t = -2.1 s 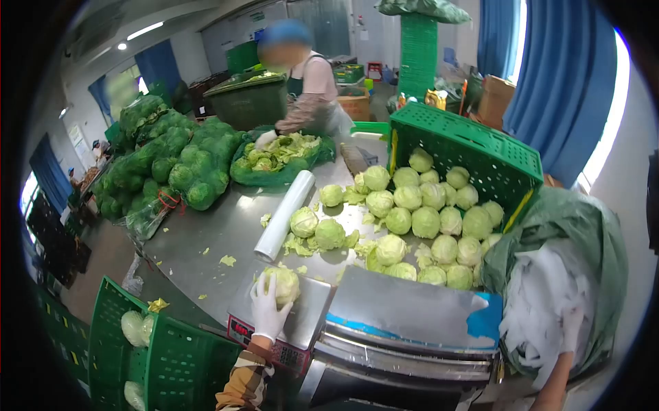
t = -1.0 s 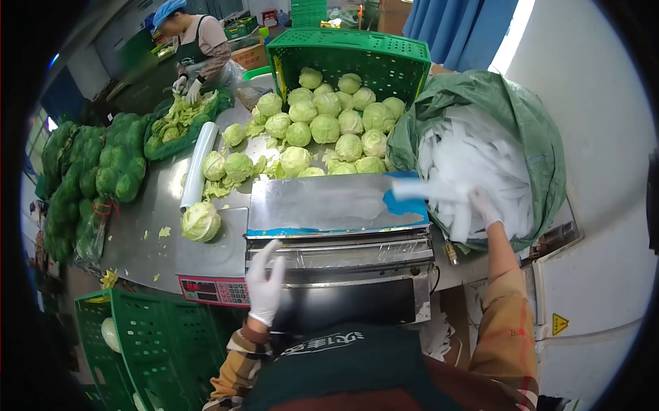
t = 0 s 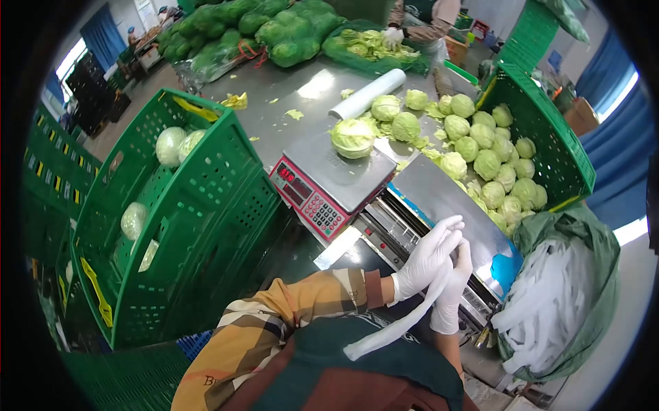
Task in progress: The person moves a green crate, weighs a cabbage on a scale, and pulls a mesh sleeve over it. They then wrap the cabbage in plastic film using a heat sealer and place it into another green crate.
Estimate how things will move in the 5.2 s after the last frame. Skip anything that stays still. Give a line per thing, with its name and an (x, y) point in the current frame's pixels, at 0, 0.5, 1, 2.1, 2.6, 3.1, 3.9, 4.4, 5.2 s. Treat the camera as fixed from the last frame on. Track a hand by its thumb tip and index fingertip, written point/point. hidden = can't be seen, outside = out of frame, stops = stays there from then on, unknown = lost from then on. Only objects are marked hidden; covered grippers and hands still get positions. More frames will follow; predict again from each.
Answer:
pale green cabbage: (352, 139) (352, 139) (352, 139) (358, 177) (414, 228) (477, 237) (474, 228) (474, 228) (453, 273)
white foam mesh sleeve: (410, 319) (350, 269) (396, 193) (355, 183) (407, 224) (472, 230) (472, 228) (472, 228) (450, 274)
clear plastic film sheet: hidden hidden hidden hidden hidden hidden (444, 267) (513, 261) (453, 276)
left hand: (455, 238)/(460, 221) (396, 220)/(409, 215) (360, 190)/(368, 198) (353, 156)/(370, 157) (420, 224)/(434, 211) (463, 222)/(465, 213) (404, 227)/(416, 223) (439, 162)/(438, 166) (455, 253)/(444, 260)
right hand: (438, 247)/(443, 239) (428, 218)/(426, 215) (422, 179)/(415, 187) (401, 176)/(390, 178) (438, 216)/(430, 214) (495, 247)/(499, 237) (481, 304)/(478, 296) (560, 305)/(551, 296) (478, 281)/(452, 298)

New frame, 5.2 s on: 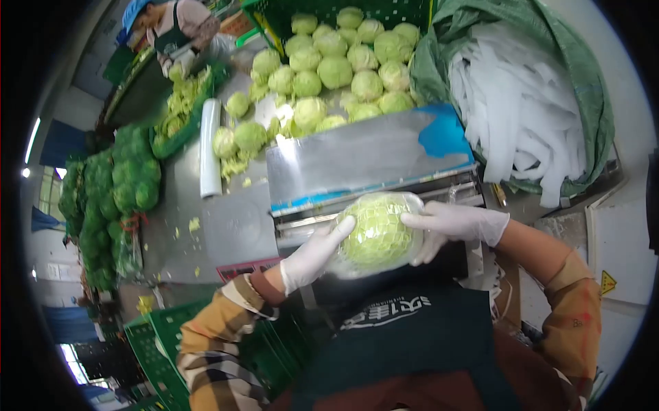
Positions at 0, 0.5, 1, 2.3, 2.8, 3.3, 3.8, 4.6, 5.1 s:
pale green cabbage: (376, 231) (380, 287) (373, 272) (332, 345) (349, 304) (171, 407) hidden hidden (189, 377)
small green cabbage: (250, 137) (250, 137) (250, 137) (250, 137) (250, 137) (250, 137) (250, 137) (229, 143) (221, 232)
white foam mesh sleeve: (376, 231) (380, 287) (373, 272) (332, 344) (350, 303) (171, 407) hidden hidden (189, 377)
clear plastic film sheet: (379, 232) (391, 278) (380, 261) (344, 335) (361, 288) (172, 406) hidden hidden (189, 377)
left hand: (352, 219)/(364, 219) (342, 294)/(363, 296) (305, 284)/(309, 289) (309, 308)/(314, 302) (302, 311)/(320, 296) outside (191, 222)/(180, 211) (234, 141)/(213, 147) (236, 246)/(204, 236)
right hand: (401, 218)/(406, 243) (428, 283)/(418, 285) (446, 242)/(440, 244) (275, 358)/(270, 352) (295, 319)/(290, 322) (355, 220)/(348, 227) (505, 167)/(513, 164) (544, 126)/(547, 119) (559, 119)/(557, 116)

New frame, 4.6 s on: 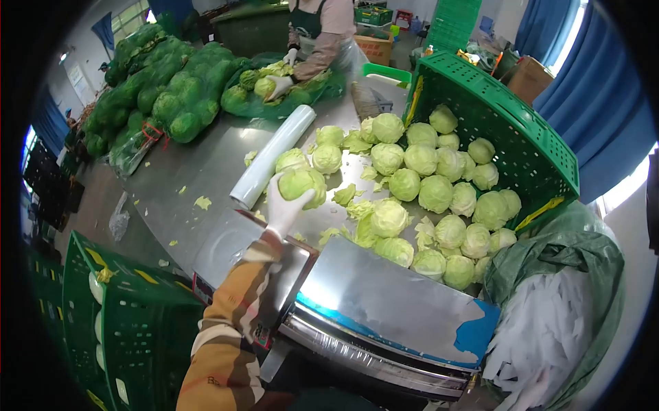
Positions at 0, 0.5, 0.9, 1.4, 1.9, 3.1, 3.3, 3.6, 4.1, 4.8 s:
small green cabbage: (303, 187) (232, 272) (226, 281) (226, 281) (226, 281) (278, 361) (303, 363) (402, 345) (422, 329) (424, 336)
white foam mesh sleeve: hidden (571, 363) (324, 363) outside (274, 404) (264, 362) (301, 361) (394, 346) (415, 327) (420, 334)
left hand: (311, 194)/(285, 176) (237, 294)/(213, 263) (291, 351)/(279, 323) (280, 404)/(295, 381) (205, 379)/(226, 383) (266, 335)/(290, 327) (282, 348)/(316, 350) (357, 341)/(375, 326) (379, 305)/(386, 308) (332, 347)/(340, 340)
right hand: (543, 369)/(550, 364) (556, 387)/(557, 380) (378, 402)/(379, 392) (310, 389)/(309, 389) (290, 377)/(290, 381) (276, 349)/(266, 347) (347, 339)/(340, 334) (460, 352)/(433, 334) (455, 334)/(456, 323) (440, 385)/(440, 378)

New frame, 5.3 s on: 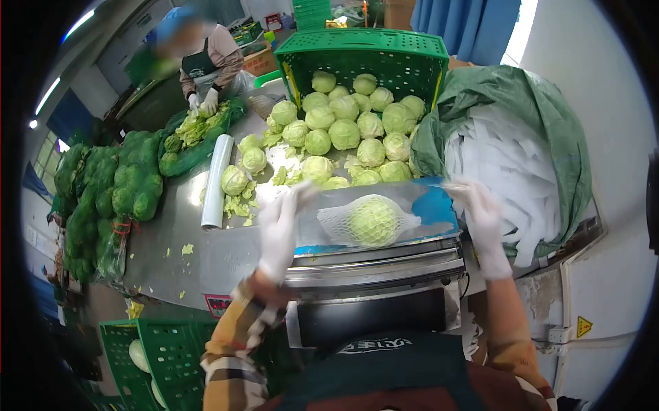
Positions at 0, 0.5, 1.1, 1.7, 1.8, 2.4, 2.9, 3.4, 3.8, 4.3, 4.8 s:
small green cabbage: (373, 220) (374, 223) (369, 322) (342, 329) (329, 338) (309, 352) (328, 383) (316, 355) outside hidden hidden
white foam mesh sleeve: (369, 220) (374, 223) (369, 322) (344, 328) (331, 337) (309, 352) (328, 383) (316, 355) outside hidden hidden
clear plastic film sheet: (373, 211) (369, 227) (374, 318) (352, 322) (340, 331) (318, 347) (350, 372) (333, 339) outside hidden hidden
left hand: (301, 199)/(310, 187) (363, 247)/(350, 199) (335, 326)/(348, 327) (273, 328)/(282, 336) (263, 336)/(272, 343) (283, 327)/(288, 332) (319, 359)/(332, 351) (281, 362)/(285, 337) outside (210, 252)/(209, 243) (345, 143)/(340, 115)
right hand: (462, 195)/(454, 185) (392, 245)/(391, 202) (411, 310)/(402, 320) (413, 292)/(412, 295) (402, 298)/(402, 302) (294, 332)/(296, 327) (274, 399)/(269, 385) (323, 293)/(316, 317) (428, 230)/(423, 232) (492, 214)/(494, 213) (496, 221)/(500, 219)

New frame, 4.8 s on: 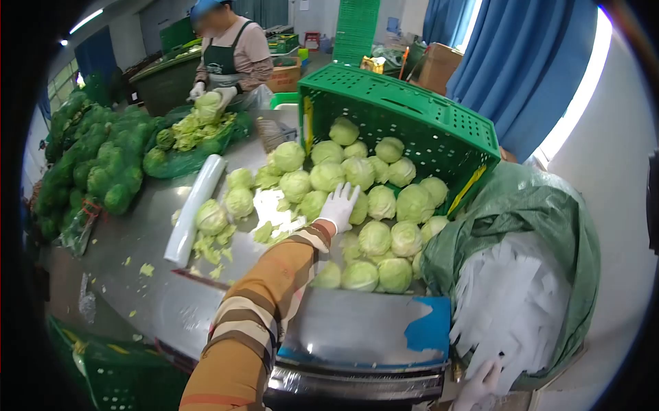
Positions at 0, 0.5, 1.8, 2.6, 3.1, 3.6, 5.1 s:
large green cabbage: (351, 207) (338, 206) (172, 335) (172, 335) (173, 336) (198, 380) (377, 340)
white foam mesh sleeve: hidden hidden outside (241, 389) (174, 330) outside (374, 339)
left hand: (350, 223)/(354, 187) (338, 228)/(336, 189) outside (221, 400)/(226, 396) (151, 341)/(170, 331) (160, 370)/(184, 358) (331, 346)/(334, 319)
right hand: (491, 362)/(494, 357) (485, 364)/(486, 362) outside (240, 352)/(245, 363) (165, 309)/(164, 308) outside (401, 339)/(404, 321)

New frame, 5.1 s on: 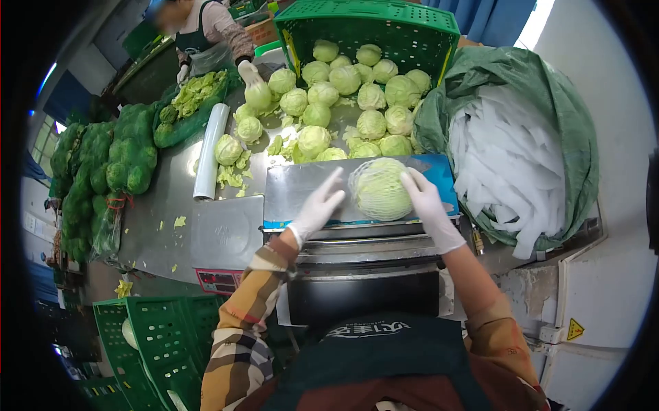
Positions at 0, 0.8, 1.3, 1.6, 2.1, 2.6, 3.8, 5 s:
large green cabbage: (383, 189) (368, 193) (368, 193) (368, 193) (368, 193) (368, 178) (361, 306) (296, 337)
white foam mesh sleeve: (380, 189) (368, 193) (368, 193) (368, 193) (368, 193) (368, 178) (361, 306) (296, 337)
clear plastic film sheet: hidden hidden (367, 242) (370, 257) (366, 183) (366, 180) (363, 308) (292, 340)
left hand: (341, 194)/(340, 172) (331, 250)/(332, 235) (291, 243)/(314, 232) (300, 268)/(305, 258) (314, 172)/(315, 147) (357, 193)/(346, 150) (306, 322)/(309, 324) (276, 300)/(279, 297)
right hand: (400, 177)/(404, 170) (406, 174)/(402, 169) (440, 237)/(424, 230) (443, 255)/(439, 247) (440, 170)/(440, 142) (385, 202)/(388, 154) (419, 310)/(417, 310) (281, 312)/(282, 307)

